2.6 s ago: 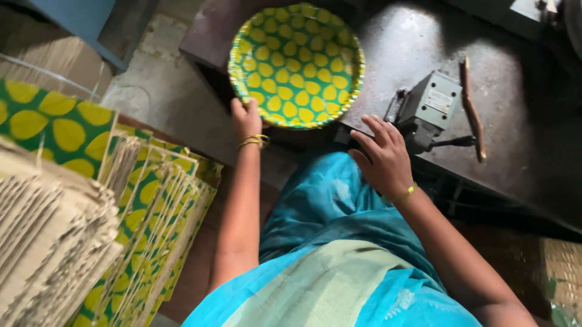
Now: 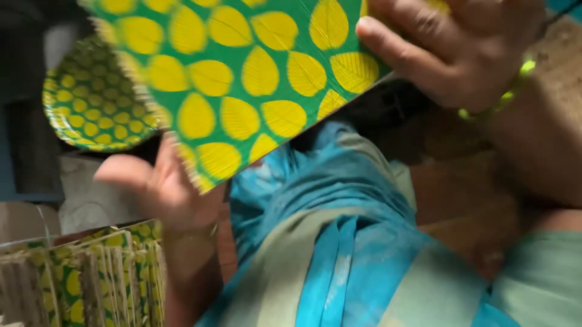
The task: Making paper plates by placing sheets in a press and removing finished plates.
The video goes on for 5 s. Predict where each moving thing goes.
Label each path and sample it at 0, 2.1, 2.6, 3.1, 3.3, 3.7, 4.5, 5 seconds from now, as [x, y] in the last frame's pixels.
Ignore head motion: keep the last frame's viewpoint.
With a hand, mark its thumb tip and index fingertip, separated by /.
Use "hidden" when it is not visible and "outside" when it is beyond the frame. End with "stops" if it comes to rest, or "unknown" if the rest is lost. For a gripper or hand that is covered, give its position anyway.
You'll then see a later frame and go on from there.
black valve lever: hidden hidden hidden [537, 13] [537, 13] [537, 13] [537, 13] [541, 41]
left hand: [124, 169]/[186, 112] [212, 83]/[214, 78] stops

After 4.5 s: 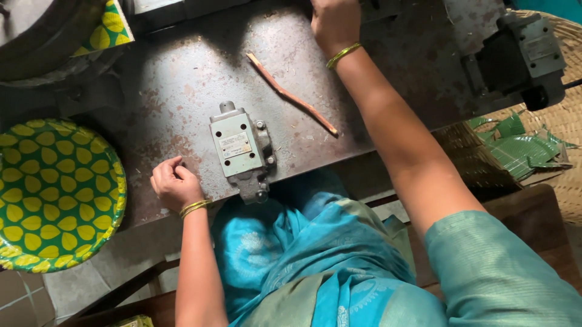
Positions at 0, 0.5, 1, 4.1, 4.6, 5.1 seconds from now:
black valve lever: [573, 84] [564, 82] [559, 81] hidden hidden hidden
left hand: [176, 167]/[180, 160] [171, 166]/[175, 159] [169, 195]/[172, 189] [275, 213]/[279, 206] [251, 214]/[254, 208] [181, 254]/[180, 247]
right hand: [316, 3]/[310, 1] [487, 25]/[495, 14] [580, 72]/outside unknown

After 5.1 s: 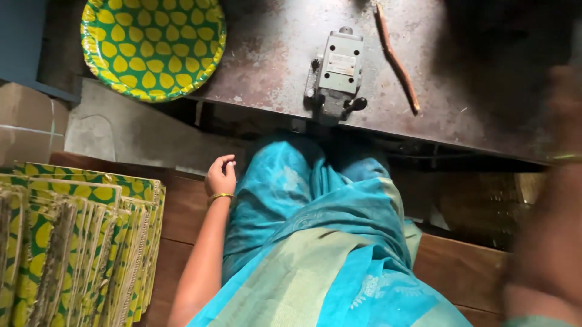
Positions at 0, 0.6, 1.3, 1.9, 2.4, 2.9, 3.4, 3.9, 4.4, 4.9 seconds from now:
leaf-print paper trimming strip: hidden hidden hidden hidden hidden hidden hidden outside [355, 6] [365, 29]
black valve lever: [356, 105] [353, 96] [361, 89] [360, 83] [360, 80] [356, 78] stops
left hand: [231, 162]/[232, 156] [233, 169]/[233, 163] [234, 167]/[233, 162] [232, 166]/[232, 161] [232, 165]/[233, 162] [231, 164]/[233, 160] [233, 164]/[234, 161] [233, 167]/[234, 164] [234, 167]/[232, 170] [232, 168]/[230, 170]

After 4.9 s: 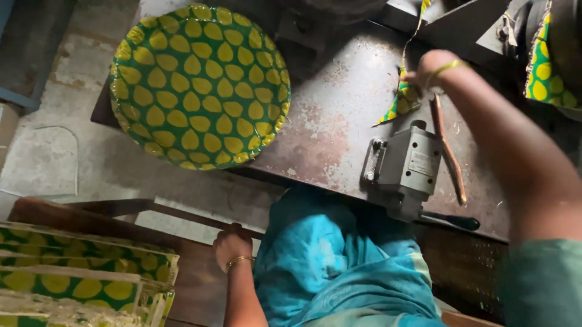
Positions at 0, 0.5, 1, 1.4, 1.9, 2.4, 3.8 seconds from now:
leaf-print paper trimming strip: [402, 98] [393, 94] [433, 55] [470, 63] [414, 106] [414, 106] hidden
left hand: [240, 227]/[237, 228] [240, 227]/[237, 225] [240, 228]/[234, 228] [241, 228]/[239, 224] [244, 231]/[243, 226] [244, 232]/[244, 227] [332, 288]/[321, 254]
right hand: [407, 83]/[419, 76] [405, 61]/[414, 64] outside/[475, 3] [544, 55]/[537, 55] [434, 36]/[437, 24] unknown

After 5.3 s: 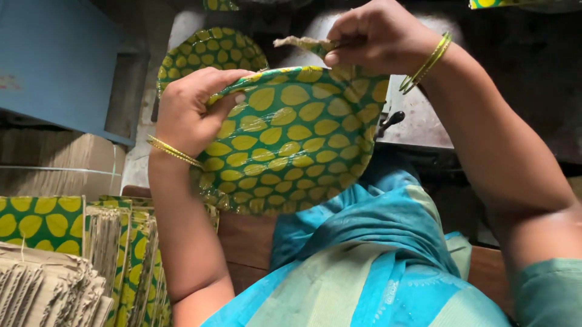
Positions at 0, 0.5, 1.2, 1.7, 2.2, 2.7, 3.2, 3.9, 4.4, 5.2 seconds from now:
leaf-print paper plate with untrimmed corners: [286, 138] [288, 152] [289, 114] [286, 82] [263, 76] [259, 75] [254, 80] [255, 83] [266, 67] outside
left hand: [240, 97]/[249, 71] [238, 100]/[242, 74] [199, 110]/[196, 90] [250, 185]/[259, 173] [252, 156]/[245, 141] [248, 157]/[242, 143] [248, 165]/[238, 150] [241, 163]/[232, 146] [216, 119]/[218, 113] [266, 171]/[265, 166]
right hand: [330, 67]/[328, 53] [336, 57]/[332, 50] [399, 110]/[390, 102] [388, 96]/[385, 94] [375, 103]/[370, 99] [385, 80]/[382, 81] [369, 97]/[367, 85] [375, 105]/[369, 91] [360, 56]/[356, 43] outside/[297, 14]

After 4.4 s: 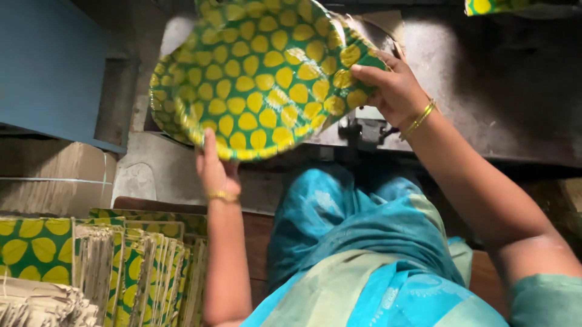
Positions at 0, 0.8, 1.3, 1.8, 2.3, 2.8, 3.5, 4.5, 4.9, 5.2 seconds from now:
leaf-print paper plate with untrimmed corners: [259, 80] outside hidden hidden hidden hidden hidden hidden hidden hidden
black valve lever: [389, 133] [389, 133] [389, 133] [389, 133] [368, 127] stops
left hand: [209, 132]/[211, 125] [262, 180]/[261, 174] [255, 200]/[256, 197] [257, 198]/[256, 197] [252, 195]/[254, 202] stops
right hand: [355, 70]/[350, 56] [277, 3]/[291, 21] outside unknown

